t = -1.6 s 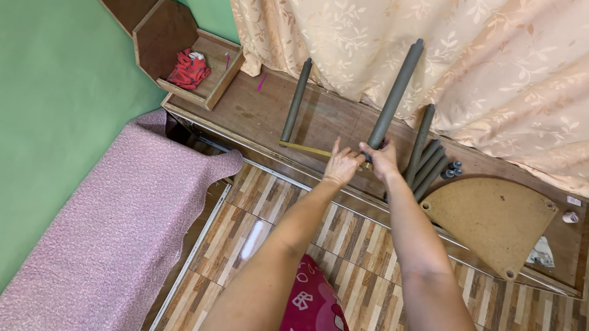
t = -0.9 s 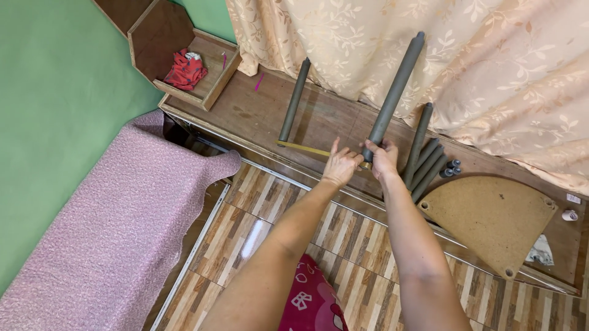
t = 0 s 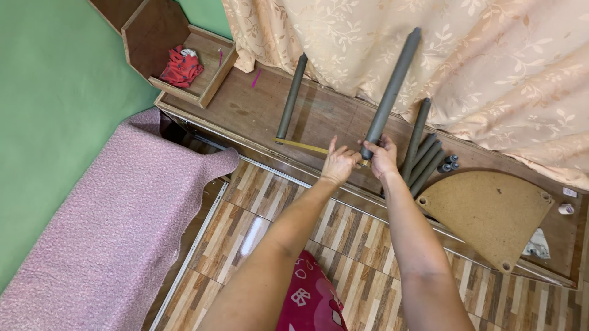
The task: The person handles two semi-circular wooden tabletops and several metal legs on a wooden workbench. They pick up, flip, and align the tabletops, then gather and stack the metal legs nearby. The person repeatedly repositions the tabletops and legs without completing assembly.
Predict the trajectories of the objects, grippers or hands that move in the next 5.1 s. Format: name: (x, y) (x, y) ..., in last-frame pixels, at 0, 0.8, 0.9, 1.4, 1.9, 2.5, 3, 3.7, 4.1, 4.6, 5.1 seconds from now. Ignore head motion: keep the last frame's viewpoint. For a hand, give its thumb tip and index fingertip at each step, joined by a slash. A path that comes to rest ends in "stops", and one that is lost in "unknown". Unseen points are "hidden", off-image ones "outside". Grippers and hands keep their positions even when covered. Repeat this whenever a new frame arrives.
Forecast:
quarter-circle wooden tabletop with attached legs: (315, 150) (315, 149) (315, 150) (342, 156) (362, 165) (362, 165) (361, 167) (359, 167) (363, 160) (357, 157) (350, 158)
gray tubular leg: (392, 92) (378, 89) (371, 97) (405, 113) (438, 159) (432, 178) (430, 182) stops
left hand: (357, 166)/(354, 162) (358, 166)/(357, 162) (358, 165)/(356, 162) (356, 163)/(362, 155) (355, 164)/(366, 154) (356, 162)/(362, 154) (352, 158)/(357, 148) (357, 160)/(363, 149) (359, 159)/(364, 149) (354, 159)/(362, 151) (349, 161)/(356, 154)
right hand: (365, 142)/(370, 133) (367, 140)/(371, 132) (365, 139)/(373, 132) (397, 159)/(401, 151) (421, 193)/(429, 188) (417, 197)/(426, 196) (404, 203)/(424, 199) (403, 200)/(420, 196) (394, 184)/(407, 175) (367, 168)/(378, 157) (358, 164)/(365, 164)

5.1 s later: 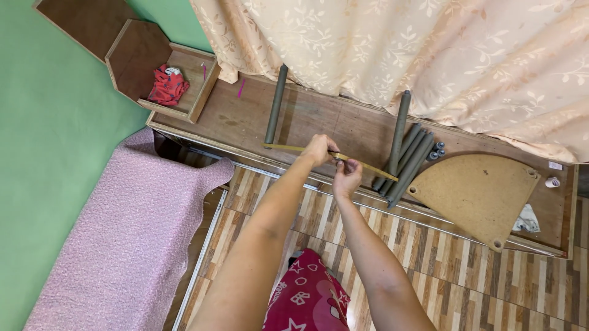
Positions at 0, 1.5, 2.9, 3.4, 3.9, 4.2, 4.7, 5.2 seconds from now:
quarter-circle wooden tabletop with attached legs: (331, 155) (336, 155) (345, 161) (348, 159) (346, 163) (342, 161) (335, 159) (330, 163)
gray round screw cap: (340, 161) (352, 168) (446, 190) (432, 193) (428, 194) (430, 194) (426, 186) (426, 186)
right hand: (341, 160)/(348, 159) (354, 170)/(357, 169) (448, 189)/(449, 190) (433, 194)/(434, 192) (431, 197)/(431, 196) (431, 196)/(432, 197) (379, 177)/(393, 167) (356, 173)/(359, 167)

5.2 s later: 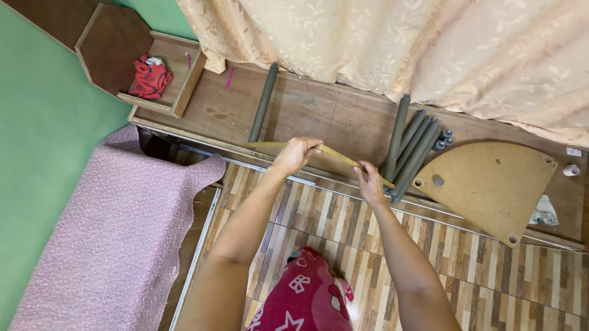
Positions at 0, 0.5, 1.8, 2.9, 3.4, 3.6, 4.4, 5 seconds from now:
quarter-circle wooden tabletop with attached legs: (327, 158) (313, 159) (295, 127) (298, 111) (293, 109) (292, 105) (291, 102) (288, 100)
gray round screw cap: hidden hidden hidden hidden (381, 152) (382, 148) (379, 143) (383, 132)
left hand: (317, 150)/(322, 141) (309, 126)/(311, 114) (293, 141)/(281, 106) (238, 135)/(241, 138) (231, 132)/(237, 132) (233, 130)/(238, 130) stops
right hand: (355, 168)/(359, 162) (352, 157)/(358, 156) (353, 102)/(357, 109) (348, 86)/(351, 84) (376, 125)/(375, 126) (384, 135)/(388, 132) (383, 150)/(375, 136) (376, 137)/(385, 128)

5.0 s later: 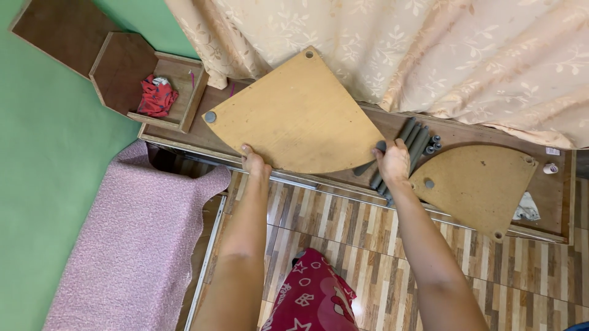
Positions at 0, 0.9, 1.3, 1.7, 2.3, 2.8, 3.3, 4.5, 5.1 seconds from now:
left hand: (243, 144)/(248, 146) (249, 145)/(251, 151) (305, 152)/(289, 145) (300, 148)/(284, 145) (296, 148)/(282, 145) (297, 146)/(286, 143) (296, 147)/(283, 149) stops

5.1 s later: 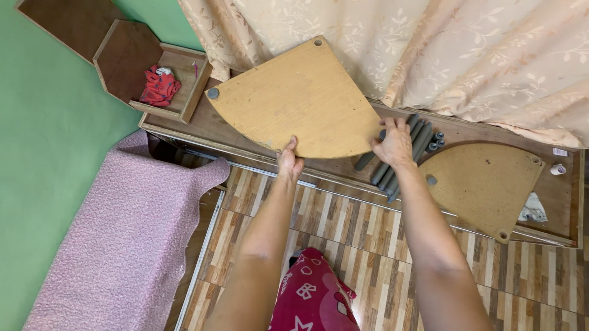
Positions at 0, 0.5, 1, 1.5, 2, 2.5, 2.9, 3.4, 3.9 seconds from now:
gray round screw cap: (383, 135) (384, 136) (385, 142) (387, 139) (387, 141) (387, 143) (384, 137) (384, 137) (395, 137)
left hand: (295, 138)/(283, 145) (296, 138)/(285, 138) (294, 141)/(292, 138) (302, 139)/(270, 149) (319, 169)/(341, 144) (324, 159)/(345, 142) stops
right hand: (375, 142)/(383, 125) (383, 143)/(380, 132) (375, 144)/(386, 136) (378, 143)/(389, 133) (377, 144)/(388, 134) (378, 146)/(391, 135) (376, 142)/(387, 134) (375, 139)/(387, 131) (392, 140)/(393, 127)

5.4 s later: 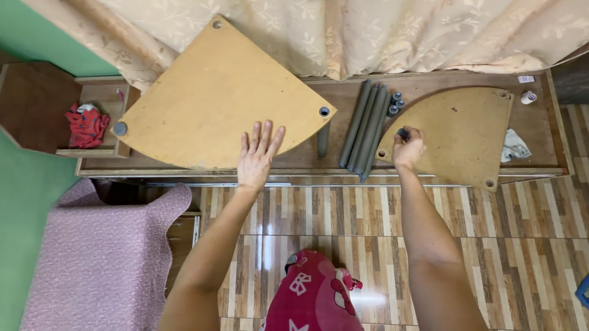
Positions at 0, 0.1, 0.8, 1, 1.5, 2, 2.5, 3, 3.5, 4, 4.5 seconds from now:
gray round screw cap: (403, 133) (404, 136) (400, 145) (399, 145) (394, 145) (388, 145) stops
left hand: (262, 152)/(281, 127) (259, 151)/(278, 128) (254, 151)/(272, 127) (252, 151)/(274, 128) (257, 151)/(280, 130) (264, 151)/(279, 130) (266, 149)/(276, 131) (270, 152)/(279, 135) (244, 166)/(217, 140) (213, 153)/(188, 172) (220, 170)/(234, 140)
right hand: (397, 136)/(404, 129) (399, 139)/(405, 132) (395, 152)/(398, 149) (395, 153)/(398, 150) (387, 153)/(393, 149) (362, 132)/(365, 127) (316, 128)/(328, 108) (327, 123)/(327, 130) (303, 128)/(307, 123) (306, 130)/(308, 124) (312, 132)/(314, 126)

